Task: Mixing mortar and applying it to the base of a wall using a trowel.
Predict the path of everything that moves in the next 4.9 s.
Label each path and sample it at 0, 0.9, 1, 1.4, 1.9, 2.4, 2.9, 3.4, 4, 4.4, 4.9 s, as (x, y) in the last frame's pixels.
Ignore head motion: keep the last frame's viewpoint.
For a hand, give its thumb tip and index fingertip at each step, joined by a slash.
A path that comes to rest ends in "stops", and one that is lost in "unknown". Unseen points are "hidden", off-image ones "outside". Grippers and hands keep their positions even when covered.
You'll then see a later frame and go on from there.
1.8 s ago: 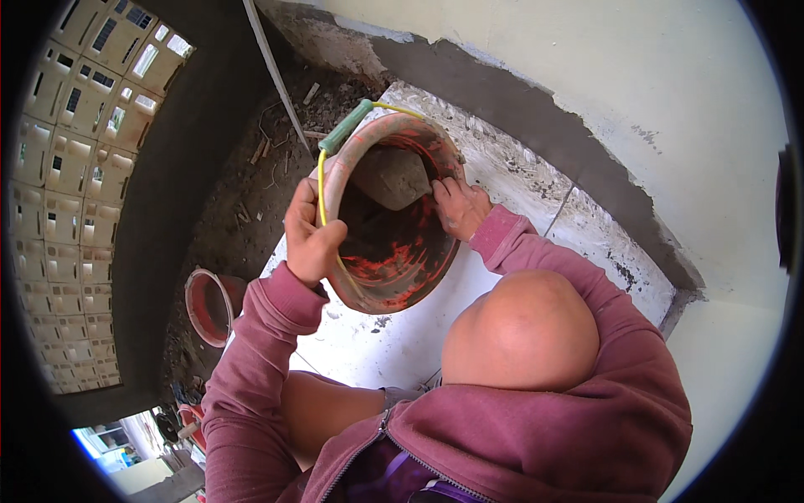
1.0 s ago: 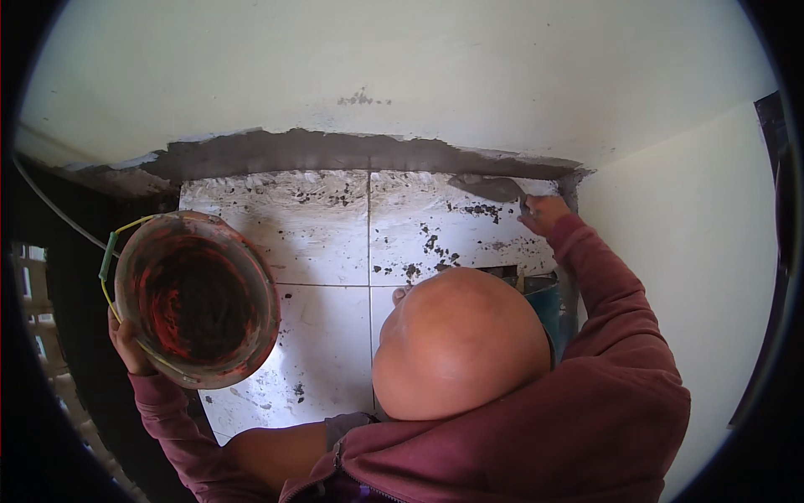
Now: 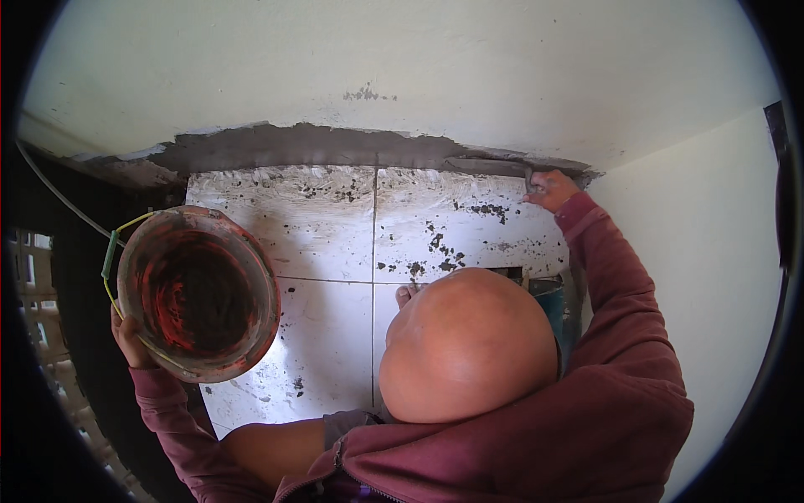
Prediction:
steel trowel with wooden handle: (498, 167) (484, 165) (499, 162) (496, 173) (484, 173) (468, 172) (499, 183) (524, 168) (489, 161) (473, 151) (278, 263)
left hand: (131, 320)/(128, 294) (131, 317)/(129, 292) (130, 317)/(128, 291) (130, 313)/(128, 289) (129, 313)/(127, 290) (130, 315)/(129, 290) (127, 313)/(125, 288) (129, 315)/(127, 291) (129, 315)/(127, 292) (132, 322)/(129, 296) (161, 327)/(150, 298)
right hand: (525, 198)/(534, 186) (511, 201)/(520, 192) (526, 198)/(533, 189) (519, 209)/(531, 199) (513, 204)/(524, 195) (493, 202)/(503, 191) (523, 210)/(535, 200) (546, 200)/(555, 189) (515, 198)/(523, 186) (500, 186)/(507, 173) (333, 248)/(325, 229)

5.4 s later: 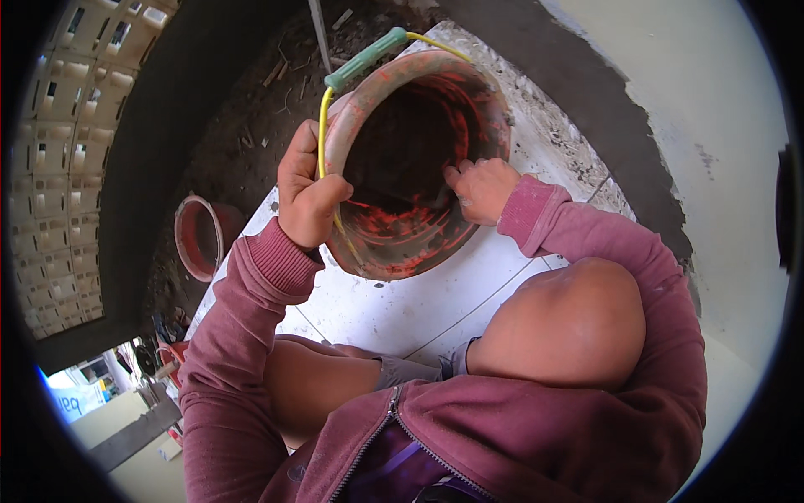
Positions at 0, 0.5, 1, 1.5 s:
orange mortar bucket with yellow and green handle: (417, 165) (422, 121) (415, 99) (400, 102)
steel trowel with wooden handle: (415, 204) (424, 209) (506, 180) (581, 271)
left hand: (343, 184)/(350, 126) (357, 121)/(350, 101) (334, 69)/(331, 75) (326, 40)/(345, 28)
right hand: (468, 194)/(459, 176) (487, 232)/(466, 215) (538, 212)/(526, 191) (557, 307)/(557, 302)

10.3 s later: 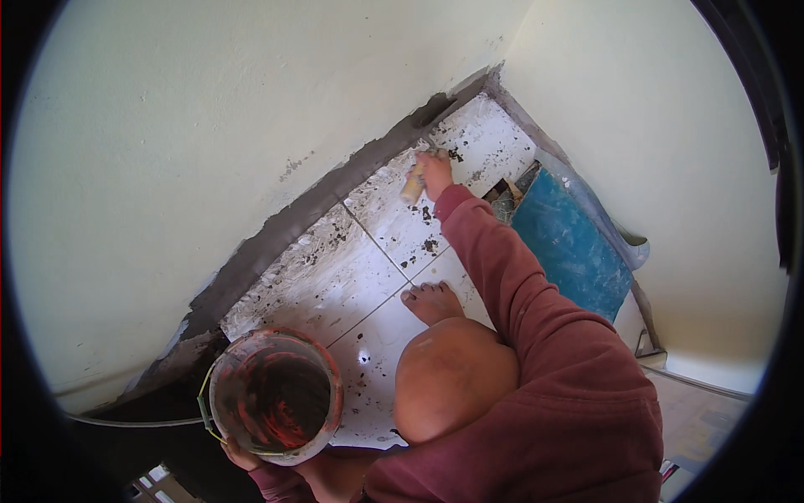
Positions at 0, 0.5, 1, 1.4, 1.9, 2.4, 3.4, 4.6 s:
orange mortar bucket with yellow and green handle: hidden hidden (279, 399) (278, 398) (284, 373) (300, 352) (295, 347) (289, 352)
steel trowel with wooden handle: (436, 133) (388, 168) (381, 185) (340, 196) (349, 336) (328, 329) (380, 288) (467, 122)
right hand: (415, 157)/(423, 155) (369, 198)/(377, 197) (358, 221)/(362, 218) (332, 262)/(340, 238) (388, 301)/(378, 293) (350, 309)/(353, 308) (421, 296)/(417, 303) (455, 151)/(452, 154)

